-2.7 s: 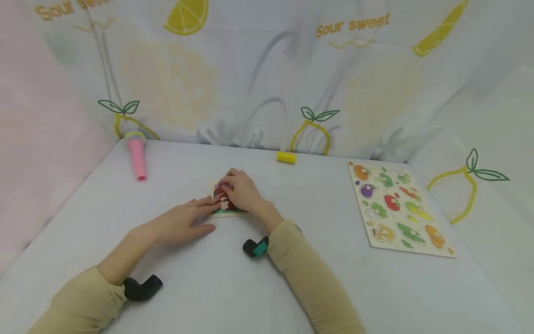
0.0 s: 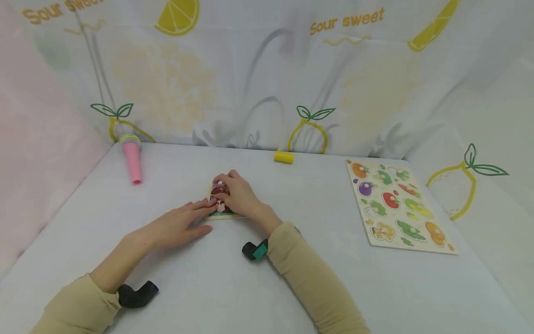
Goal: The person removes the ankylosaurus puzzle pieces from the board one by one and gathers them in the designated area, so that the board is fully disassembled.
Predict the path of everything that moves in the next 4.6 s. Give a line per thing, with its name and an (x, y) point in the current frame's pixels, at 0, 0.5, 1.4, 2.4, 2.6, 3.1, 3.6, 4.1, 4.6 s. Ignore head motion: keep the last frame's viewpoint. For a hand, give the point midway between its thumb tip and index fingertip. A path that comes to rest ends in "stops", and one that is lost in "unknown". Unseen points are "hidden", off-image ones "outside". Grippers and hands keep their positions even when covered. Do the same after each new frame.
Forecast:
purple and reddish-brown corner puzzle piece: (218, 187) (237, 180) (276, 184) (277, 189) stops
left hand: (210, 218) (215, 218) (222, 220) stops
right hand: (210, 189) (228, 178) (268, 181) (270, 185) (270, 185) (251, 172) (219, 190) stops

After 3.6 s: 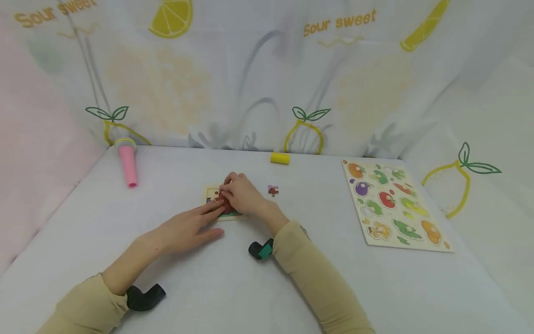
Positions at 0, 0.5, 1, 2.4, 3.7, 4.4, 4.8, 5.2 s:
lilac and brown edge puzzle piece: (224, 192) (223, 193) (224, 192) (224, 187) (290, 187) stops
right hand: (215, 192) (214, 194) (213, 194) (219, 185) (286, 185) stops

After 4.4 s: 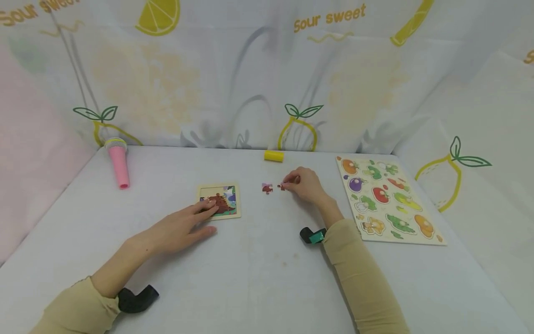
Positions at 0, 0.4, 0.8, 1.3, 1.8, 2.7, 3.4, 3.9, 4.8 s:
right hand: (279, 184) (279, 184) (280, 183) (275, 172) (224, 179) (223, 201) (225, 198) (222, 195) (223, 193)

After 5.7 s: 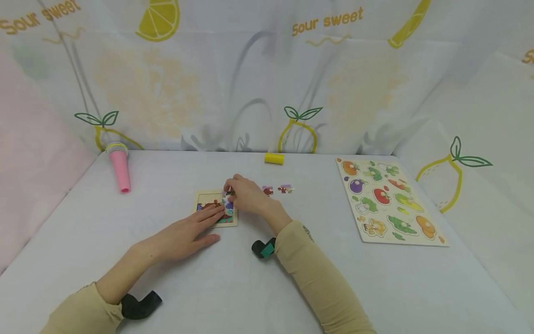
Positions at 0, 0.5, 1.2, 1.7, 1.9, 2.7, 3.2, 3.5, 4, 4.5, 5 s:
white and green corner puzzle piece: (228, 196) (228, 196) (252, 170) (307, 181) (307, 188) stops
right hand: (222, 196) (222, 196) (245, 169) (301, 179) (302, 185) (301, 187) (302, 188) (303, 188) (301, 185) (288, 183) (209, 199)

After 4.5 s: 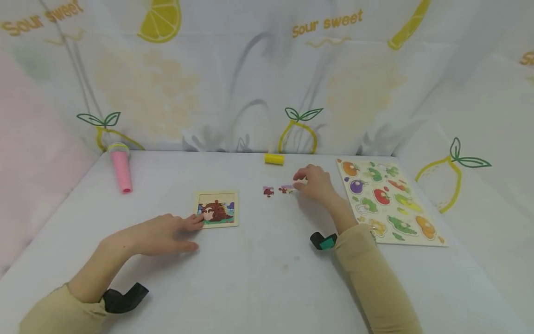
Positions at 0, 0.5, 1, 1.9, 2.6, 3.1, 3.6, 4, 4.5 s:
blue and brown edge puzzle piece: (204, 208) (204, 208) (208, 205) (209, 204) (209, 203) (207, 195) (264, 193) (275, 202) (276, 207)
right hand: (288, 184) (210, 199) (201, 203) (202, 203) (203, 201) (199, 194) (256, 193) (271, 204) (271, 208)

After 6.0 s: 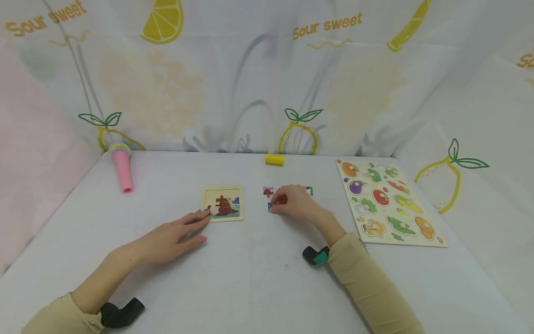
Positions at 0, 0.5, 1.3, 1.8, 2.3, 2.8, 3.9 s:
right hand: (266, 208) (267, 208) (259, 182) (216, 197) stops

